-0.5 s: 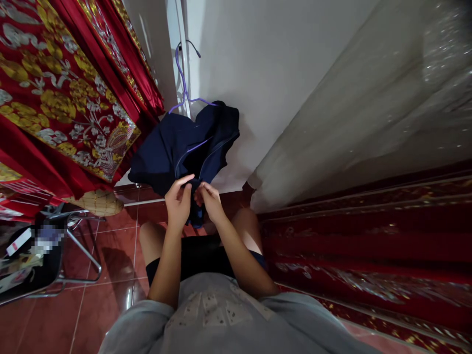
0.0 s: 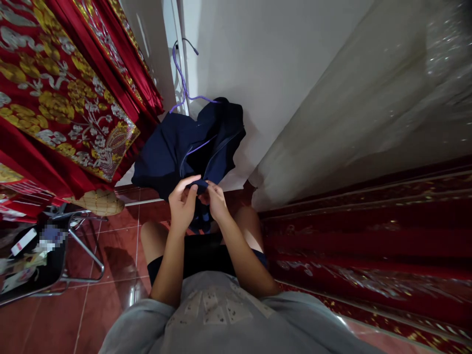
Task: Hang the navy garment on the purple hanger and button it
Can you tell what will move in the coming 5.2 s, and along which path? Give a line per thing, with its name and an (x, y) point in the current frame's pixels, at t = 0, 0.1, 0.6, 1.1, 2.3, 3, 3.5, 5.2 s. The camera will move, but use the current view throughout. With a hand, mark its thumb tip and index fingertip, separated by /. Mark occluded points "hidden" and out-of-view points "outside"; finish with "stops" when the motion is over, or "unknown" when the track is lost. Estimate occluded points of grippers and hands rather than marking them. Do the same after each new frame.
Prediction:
navy garment: (190, 155) (190, 156) (192, 156) (189, 161) (198, 158) (205, 183) (192, 178) (201, 149)
purple wire hanger: (188, 111) (188, 111) (188, 111) (188, 111) (188, 111) (188, 111) (204, 110) (162, 92)
left hand: (197, 185)/(199, 177) (197, 185)/(199, 177) (192, 196)/(191, 190) (197, 185)/(195, 190) (161, 177)/(166, 187) (189, 192)/(184, 197) (139, 165)/(143, 164) unknown
right hand: (203, 180)/(202, 189) (202, 181)/(201, 189) (191, 191)/(192, 195) (195, 110)/(196, 120) (197, 171)/(197, 176) (200, 137)/(193, 126) (216, 141)/(229, 145) (275, 64)/(228, 97)

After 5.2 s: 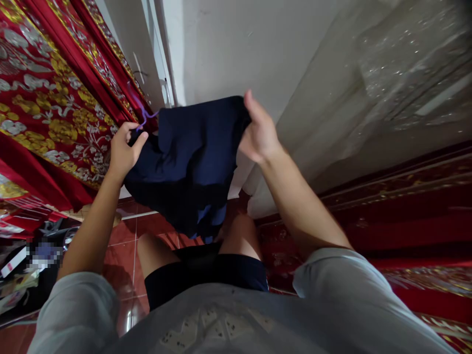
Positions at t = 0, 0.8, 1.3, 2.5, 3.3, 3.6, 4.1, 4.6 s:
navy garment: (190, 162) (169, 213) (180, 168) (178, 177) (190, 167) (190, 167) (189, 167) (180, 171)
purple wire hanger: (155, 118) (173, 179) (173, 116) (176, 131) stops
right hand: (242, 96)/(211, 120) (199, 185)/(203, 157) (209, 141)/(218, 111) (202, 198)/(207, 202) (191, 203)/(195, 211) (189, 205)/(192, 208) (190, 197)/(195, 204) (179, 128)/(188, 142)

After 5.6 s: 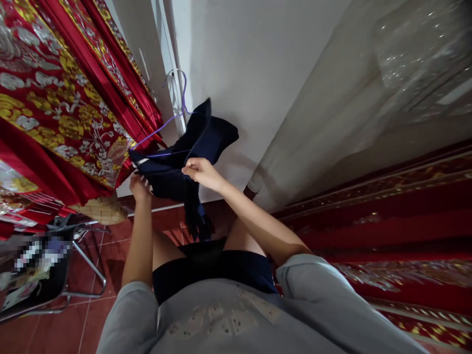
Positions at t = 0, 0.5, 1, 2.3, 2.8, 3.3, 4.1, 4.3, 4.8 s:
navy garment: (186, 165) (195, 204) (201, 182) (203, 168) (208, 166) (218, 149) (197, 198) (179, 215) (190, 174)
purple wire hanger: (181, 126) (181, 126) (181, 126) (188, 123) (188, 119) (191, 101) (168, 152) (173, 175) (164, 122)
left hand: (152, 163)/(149, 157) (193, 168)/(193, 169) (181, 194)/(176, 201) (146, 139)/(149, 139) (156, 140)/(153, 144) (167, 127)/(168, 123) (171, 139)/(178, 142) (178, 186)/(178, 190) (139, 144)/(138, 138)
right hand: (182, 169)/(189, 173) (189, 189)/(188, 183) (198, 132)/(195, 134) (243, 130)/(245, 134) unknown

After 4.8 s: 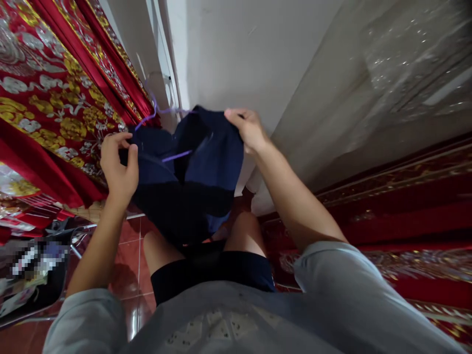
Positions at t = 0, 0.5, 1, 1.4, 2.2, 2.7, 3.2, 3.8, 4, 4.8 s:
navy garment: (189, 175) (196, 179) (203, 174) (189, 167) (191, 165) (194, 172) (198, 171) (175, 168) (193, 173) (208, 197)
purple wire hanger: (164, 124) (182, 128) (185, 126) stops
left hand: (138, 146)/(137, 140) (187, 179)/(187, 172) (186, 183)/(188, 183) (198, 195)/(197, 192) (200, 198)/(201, 200) (186, 162)/(186, 152) (169, 135)/(174, 136) unknown
right hand: (224, 109)/(223, 121) (251, 123)/(241, 135) (247, 129)/(248, 134) (197, 187)/(203, 202) (195, 158)/(197, 169) (186, 134)/(192, 150) (190, 152)/(192, 166) (192, 175)/(194, 185) (200, 177)/(198, 187) (202, 161)/(194, 152)

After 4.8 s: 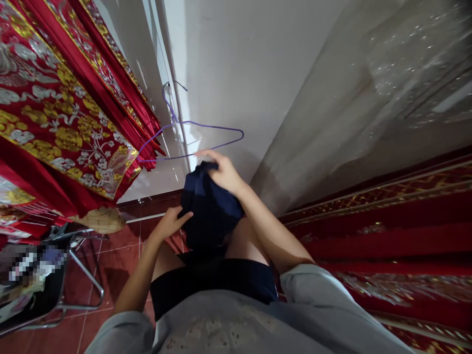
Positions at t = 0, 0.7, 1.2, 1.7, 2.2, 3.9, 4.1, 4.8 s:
navy garment: (208, 205) (194, 193) (198, 180) (215, 173) (204, 175) (208, 173) (204, 166) (191, 174)
purple wire hanger: (183, 138) (199, 133) (185, 131) (178, 129) (180, 130) (214, 110) (193, 103) (188, 130)
left hand: (192, 210)/(190, 215) (155, 168)/(156, 165) (150, 154)/(154, 152) (151, 141)/(155, 139) (143, 151)/(148, 152) (151, 170)/(156, 163) (179, 177)/(179, 157) (177, 189)/(178, 185)
right hand: (202, 168)/(193, 159) (212, 159)/(226, 167) (238, 139)/(240, 126) unknown

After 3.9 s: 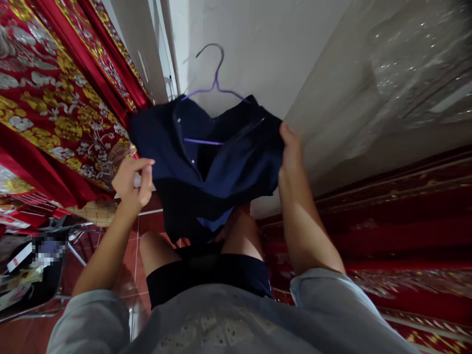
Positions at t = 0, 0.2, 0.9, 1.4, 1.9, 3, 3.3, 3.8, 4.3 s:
navy garment: (206, 167) (203, 161) (190, 169) (185, 167) (191, 167) stops
purple wire hanger: (214, 104) (193, 97) (186, 124) stops
left hand: (150, 162)/(155, 156) (178, 170)/(178, 151) (175, 183)/(177, 179) (176, 191)/(167, 185) (196, 207)/(193, 200) (193, 205)/(193, 203) stops
right hand: (276, 118)/(266, 123) (265, 107)/(255, 111) (233, 175)/(229, 181) (194, 193)/(198, 201) (196, 200)/(198, 208) (194, 202)/(195, 205) (195, 203)/(196, 205) (197, 200)/(197, 202) (196, 157)/(195, 164)

